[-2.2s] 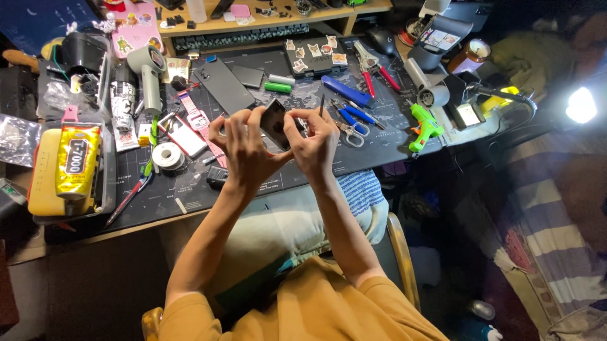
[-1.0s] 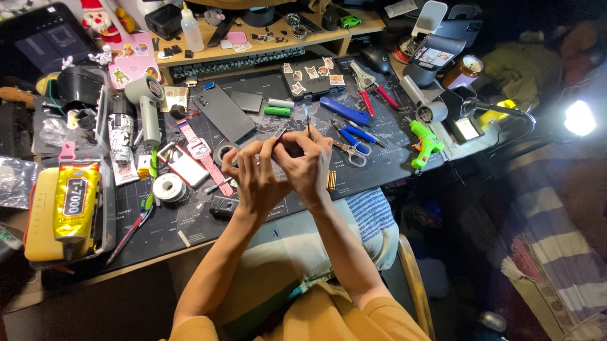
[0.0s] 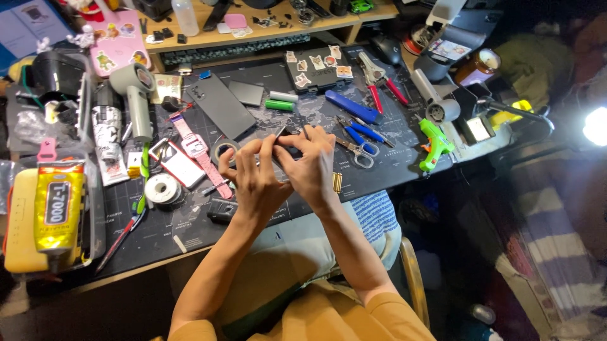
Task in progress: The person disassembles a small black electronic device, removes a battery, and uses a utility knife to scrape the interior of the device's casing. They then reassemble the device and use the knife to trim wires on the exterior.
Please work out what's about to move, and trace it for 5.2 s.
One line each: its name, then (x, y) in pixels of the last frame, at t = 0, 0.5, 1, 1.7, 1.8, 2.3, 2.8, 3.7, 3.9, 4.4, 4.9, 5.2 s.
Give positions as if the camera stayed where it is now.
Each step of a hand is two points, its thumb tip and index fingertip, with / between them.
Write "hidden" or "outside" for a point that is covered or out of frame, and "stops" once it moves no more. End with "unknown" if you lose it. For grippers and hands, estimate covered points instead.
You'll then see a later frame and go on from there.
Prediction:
small black open device casing: (283, 144) (274, 139) (283, 147) (278, 149) (278, 149) (274, 167) (276, 172) (277, 173) stops
slim black craft knife: (305, 134) (293, 123) (308, 129) (376, 97) (364, 103) (300, 137) (284, 133) (275, 132) (274, 132) (273, 140) (270, 138) (268, 147)
left hand: (280, 154)/(273, 135) (278, 149)/(263, 133) (273, 148)/(264, 135) (295, 176)/(260, 122) (291, 174)/(262, 117) (291, 187)/(262, 143) (298, 204)/(262, 155) (297, 200)/(265, 155) stops
right hand: (272, 147)/(277, 143) (267, 137)/(268, 137) (277, 152)/(273, 151) (342, 116)/(344, 113) (341, 116)/(336, 102) (298, 155)/(294, 150) (288, 164)/(294, 162) (282, 158)/(287, 160) (288, 159)/(287, 158) (289, 171)/(291, 165) (280, 182)/(280, 173) (283, 185)/(283, 174)

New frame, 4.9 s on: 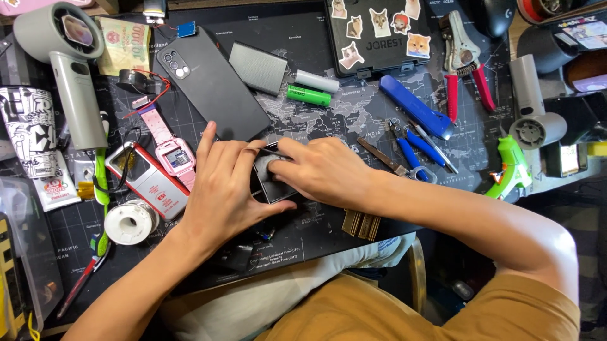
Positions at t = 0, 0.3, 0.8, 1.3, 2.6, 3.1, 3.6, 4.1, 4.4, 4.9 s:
small black open device casing: (272, 175) (275, 174) (281, 174) (303, 207) stops
black taped battery pack with red wire: (235, 257) (235, 257) (235, 257) hidden (233, 270) (229, 287) (244, 281) (253, 245) (279, 246) (292, 249)
small green circuit board: (265, 232) (265, 232) (265, 232) (265, 232) (265, 232) (265, 232) (286, 224) (309, 216) (315, 210) (316, 196)
slim black craft knife: (271, 147) (267, 145) hidden hidden (415, 134) stops
left hand: (297, 205)/(260, 145) (296, 200)/(263, 141) (296, 203)/(270, 139) (299, 209)/(262, 137) (249, 268)/(209, 250) (250, 285)/(209, 255) (227, 281)/(239, 217) (276, 269)/(233, 196) (301, 267)/(270, 198) (314, 258)/(278, 205)
right hand: (280, 176)/(281, 167) (284, 174)/(285, 162) (298, 179)/(302, 177) (390, 108)/(390, 106) (273, 253)/(223, 222) (282, 289)/(242, 248) (261, 251)/(243, 226) (295, 271)/(271, 205) (314, 273)/(294, 198) (333, 239)/(297, 188)

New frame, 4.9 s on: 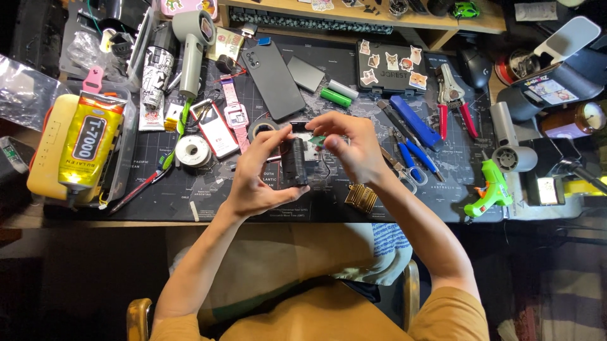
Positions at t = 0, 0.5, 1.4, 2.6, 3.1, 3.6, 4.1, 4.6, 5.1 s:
black taped battery pack with red wire: (293, 161) (293, 162) (281, 165) (288, 168) (301, 148) (295, 143) (297, 139) stops
small green circuit board: (318, 141) (315, 146) (300, 156) (311, 153) (324, 151) (314, 157) (316, 160) (315, 157) (314, 153)
left hand: (307, 188)/(290, 128) (300, 189)/(296, 139) (290, 175)/(301, 162) (299, 168)/(299, 144) (285, 139)/(309, 119) (280, 132)/(308, 112) (293, 124)/(313, 109) (309, 126)/(321, 109) (300, 133)/(297, 97)
right hand: (323, 142)/(305, 126) (308, 123)/(309, 140) (274, 134)/(304, 152) (304, 171)/(304, 141) (325, 179)/(314, 122) (317, 172)/(313, 127) (311, 169)/(309, 132) (306, 174)/(302, 131) (315, 173)/(310, 120)

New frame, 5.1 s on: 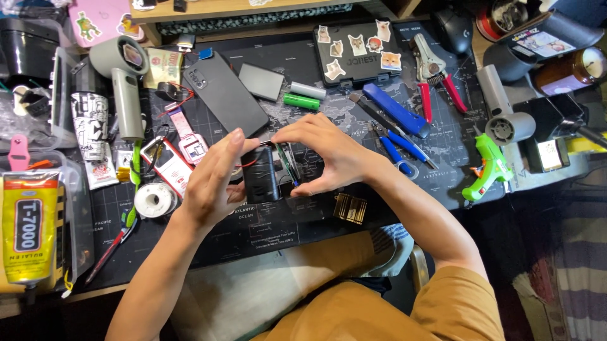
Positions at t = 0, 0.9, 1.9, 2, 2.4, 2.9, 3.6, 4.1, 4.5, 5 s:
black taped battery pack with red wire: (260, 173) (269, 176) (266, 169) (266, 170) (269, 184) (272, 190) (269, 191) (270, 185) (255, 171) (275, 166)
blue utility knife: (396, 109) (396, 109) (396, 109) (396, 109) (396, 109) (396, 109) (396, 109) (396, 109) (378, 97) (374, 105)
left hand: (261, 165)/(243, 132) (268, 165)/(253, 135) (273, 190)/(267, 182) (273, 194)/(268, 185) (262, 189)/(253, 175) (261, 182)/(256, 173) (256, 187)/(248, 184) (249, 184)/(252, 164) (237, 165)/(244, 151) (259, 165)/(259, 142)
right hand: (290, 198)/(271, 142) (277, 208)/(268, 146) (271, 179)/(274, 156) (274, 176)/(274, 162) (273, 196)/(278, 166) (274, 202)/(270, 165) (280, 215)/(260, 173) (285, 208)/(261, 164) (360, 106)/(365, 83) (382, 115)/(369, 87)

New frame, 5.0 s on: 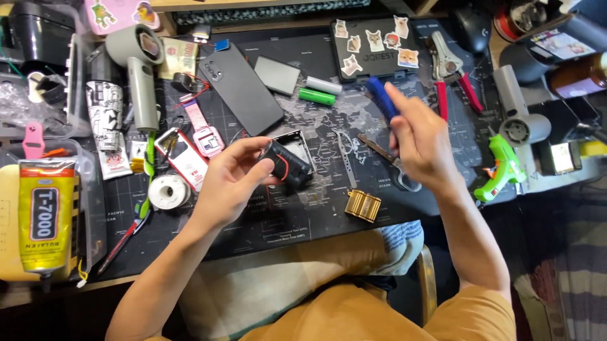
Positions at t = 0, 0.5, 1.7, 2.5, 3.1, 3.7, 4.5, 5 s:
black taped battery pack with red wire: (286, 165) (288, 160) (303, 166) (269, 165) (269, 172) (268, 172) (270, 169) (270, 167)
blue utility knife: (389, 106) (347, 167) (324, 138) (327, 205) (320, 212) (321, 212) (325, 209) (326, 209)
left hand: (271, 163)/(270, 141) (279, 172)/(269, 139) (301, 187)/(288, 165) (294, 188)/(250, 142) (289, 200)/(249, 152) (291, 198)/(252, 153) (293, 194)/(253, 151) (294, 191)/(251, 147)
right hand: (397, 117)/(384, 88) (356, 184)/(344, 144) (310, 173)/(317, 129) (331, 221)/(322, 188) (329, 232)/(320, 203) (333, 232)/(319, 204) (338, 230)/(322, 199) (339, 230)/(321, 198)

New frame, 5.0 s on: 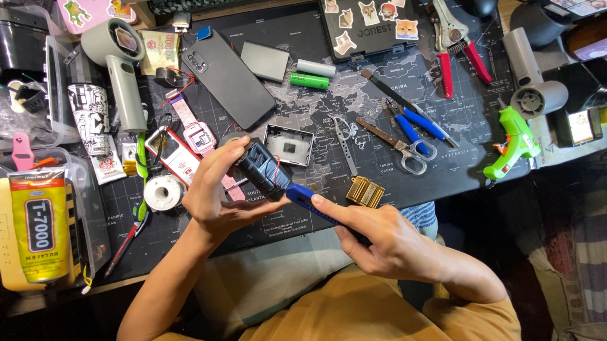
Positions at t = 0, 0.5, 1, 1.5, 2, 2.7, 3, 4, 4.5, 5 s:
black taped battery pack with red wire: (263, 170) (261, 167) (261, 169) (261, 168) (277, 178) (274, 171) (273, 170) (278, 157) (282, 159) (288, 171)
blue utility knife: (324, 209) (325, 208) (325, 210) (328, 194) (294, 162) (297, 157) (301, 151) (304, 176) (307, 150) (295, 139)
left hand: (290, 192)/(240, 151) (292, 193)/(236, 147) (293, 198)/(232, 153) (295, 199)/(232, 154) (293, 198)/(259, 154) (297, 195)/(251, 149) (300, 196)/(250, 148) (283, 177)/(263, 137) (287, 175)/(274, 136) (281, 169)/(283, 162)
right hand: (340, 229)/(319, 198) (339, 229)/(320, 198) (339, 232)/(322, 199) (342, 221)/(324, 201) (298, 187)/(292, 186) (303, 191)/(295, 192) (301, 192)/(296, 196) (300, 187)/(295, 189) (295, 184)/(294, 186) (292, 184)/(290, 188)

